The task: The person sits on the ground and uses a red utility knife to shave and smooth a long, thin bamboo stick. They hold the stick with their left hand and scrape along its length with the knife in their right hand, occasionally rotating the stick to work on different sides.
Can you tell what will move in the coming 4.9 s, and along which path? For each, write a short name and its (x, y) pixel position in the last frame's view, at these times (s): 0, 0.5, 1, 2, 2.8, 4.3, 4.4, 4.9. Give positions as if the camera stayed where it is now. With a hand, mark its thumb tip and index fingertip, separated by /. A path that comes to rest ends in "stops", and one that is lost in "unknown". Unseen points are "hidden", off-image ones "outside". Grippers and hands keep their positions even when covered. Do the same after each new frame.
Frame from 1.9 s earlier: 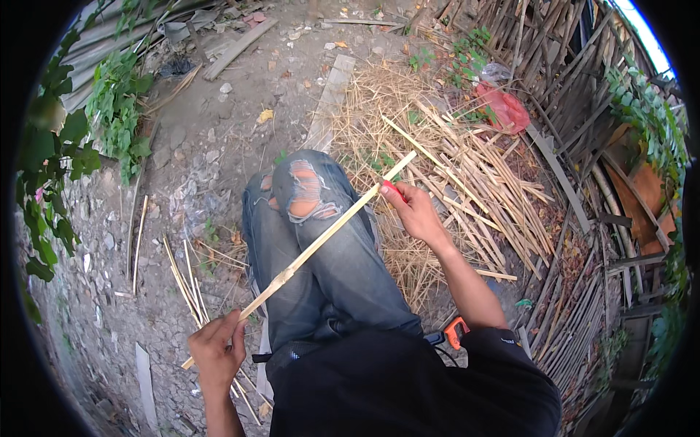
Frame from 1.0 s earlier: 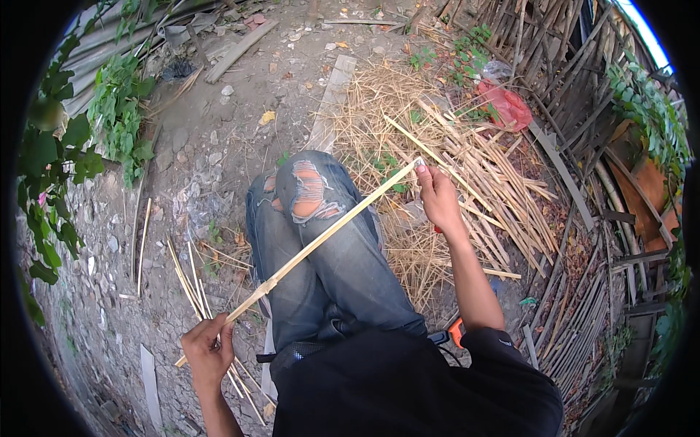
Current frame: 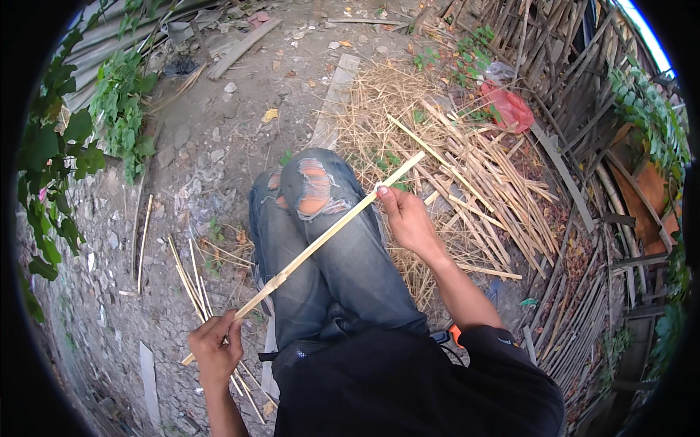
long thin bamboo strip with a knot: (310, 250) (328, 236) (355, 208) (353, 225) (356, 225) (349, 224) (341, 233) (332, 243)
red utility knife: (388, 201) (364, 218) (361, 219) (402, 223) (364, 242) (362, 240) (390, 209) (391, 204)
left hand: (236, 321)/(233, 312) (265, 302)/(261, 292) (302, 271)/(294, 264) (297, 279)/(291, 269) (311, 274)/(303, 257) (299, 280)/(293, 271) (292, 288)/(286, 278) (275, 302)/(271, 295)
right hand: (390, 182)/(387, 196) (357, 211)/(362, 219) (355, 215)/(357, 227) (394, 226)/(397, 235) (354, 244)/(374, 254) (354, 237)/(373, 246) (377, 212)/(391, 229) (376, 209)/(389, 225)

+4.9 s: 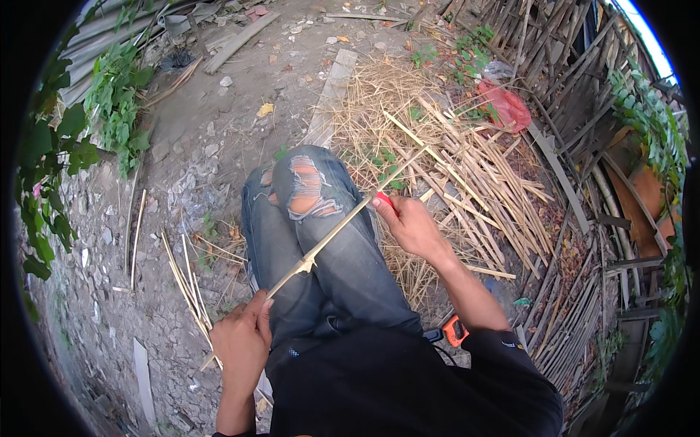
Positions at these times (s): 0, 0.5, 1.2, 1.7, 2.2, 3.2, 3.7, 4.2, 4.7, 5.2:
long thin bamboo strip with a knot: (324, 241) (317, 249) (305, 255) (312, 250) (307, 251) (305, 252) (302, 254) (300, 251) (291, 254) (291, 252)
red utility knife: (385, 202) (393, 203) (375, 219) (363, 233) (375, 218) (366, 229) (367, 230) (425, 171) (441, 164) (461, 159)
left hand: (266, 301)/(262, 293) (254, 310)/(250, 302) (233, 321)/(231, 311) (241, 313)/(238, 302) (235, 317)/(232, 308) (233, 318)/(230, 308) (229, 320)/(227, 311) (227, 317)/(225, 319) (221, 320)/(218, 322) (219, 323)/(216, 325)
right hand: (369, 207)/(382, 223) (380, 206)/(396, 221) (372, 208)/(388, 225) (359, 227)/(378, 241) (370, 213)/(388, 226) (362, 220)/(380, 233) (364, 223)/(380, 234) (412, 165)/(419, 187) (427, 161)/(431, 184) (451, 149)/(450, 175)

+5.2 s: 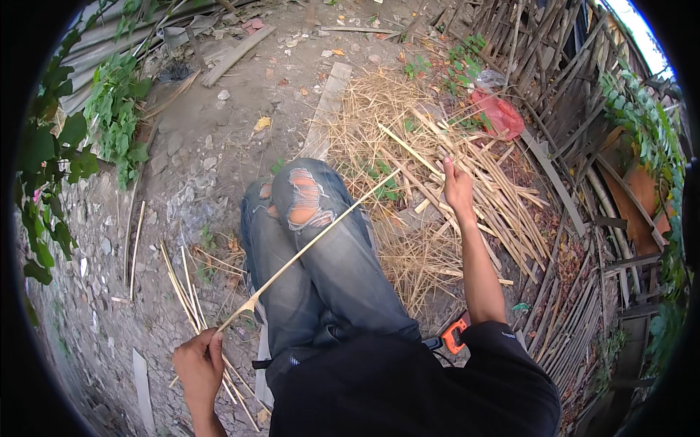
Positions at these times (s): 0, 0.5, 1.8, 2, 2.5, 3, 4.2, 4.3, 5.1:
long thin bamboo strip with a knot: (288, 265) (303, 250) (336, 221) (336, 221) (339, 219) (339, 219) (348, 208) (348, 208) (331, 233)
red utility knife: (451, 168) (391, 189) (366, 201) (368, 200) (341, 231) (356, 226) (364, 213) (368, 211) (456, 165)
left hand: (219, 335)/(217, 338) (237, 313)/(235, 317) (286, 278)/(278, 287) (288, 278)/(279, 287) (289, 275)/(281, 288) (291, 278)/(283, 268) (296, 270)/(288, 283) (293, 271)/(285, 283) (246, 303)/(240, 295)
right hand: (440, 159)/(440, 184) (390, 187)/(395, 202) (363, 199)/(367, 212) (363, 199)/(367, 211) (337, 229)/(340, 239) (335, 236)/(346, 235) (334, 215)/(341, 215) (338, 207)/(345, 212) (457, 129)/(437, 138)

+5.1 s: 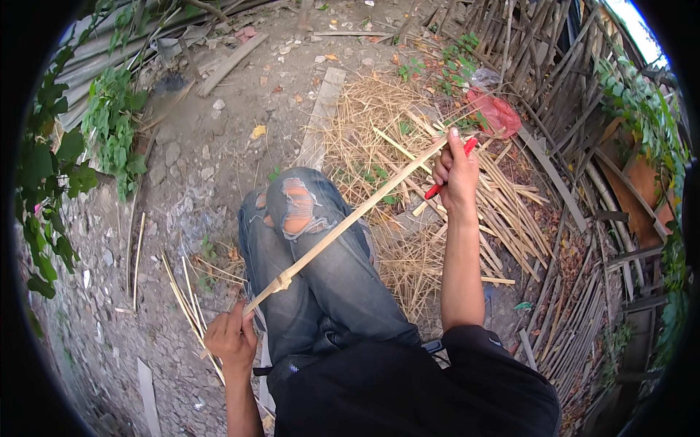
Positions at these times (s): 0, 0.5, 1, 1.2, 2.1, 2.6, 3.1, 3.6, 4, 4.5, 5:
long thin bamboo strip with a knot: (328, 239) (329, 231) (344, 236) (339, 239) (279, 175) (296, 186) (334, 169) (152, 243) (204, 339) (211, 343) (203, 330)
red utility knife: (454, 167) (419, 187) (407, 198) (399, 203) (353, 240) (385, 226) (404, 219) (404, 189) (462, 224) (448, 220) (451, 228)
left hand: (247, 310)/(240, 302) (260, 305)/(256, 298) (292, 319)/(296, 326) (300, 326)/(307, 328) (332, 269)/(332, 256) (279, 259)/(274, 249) (290, 271)/(281, 246) (186, 317)/(182, 303) (242, 390)/(223, 386) (222, 353)/(207, 345) (229, 342)/(217, 330)
right hand: (454, 131)/(434, 140) (393, 169)/(399, 176) (372, 190)/(379, 193) (365, 200)/(370, 195) (314, 246)/(319, 237) (345, 233)/(342, 237) (361, 224)/(357, 226) (379, 181)/(379, 185) (452, 228)/(459, 226) (445, 229)/(450, 224) (447, 232)/(452, 226)

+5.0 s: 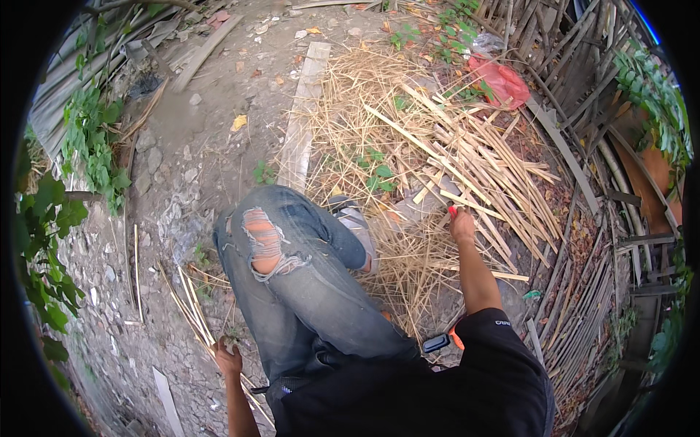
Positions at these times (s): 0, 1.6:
red utility knife: (453, 212) (385, 57)
left hand: (233, 348)/(220, 338) (290, 113)/(277, 60)
right hand: (449, 216)/(454, 210) (392, 41)/(360, 32)

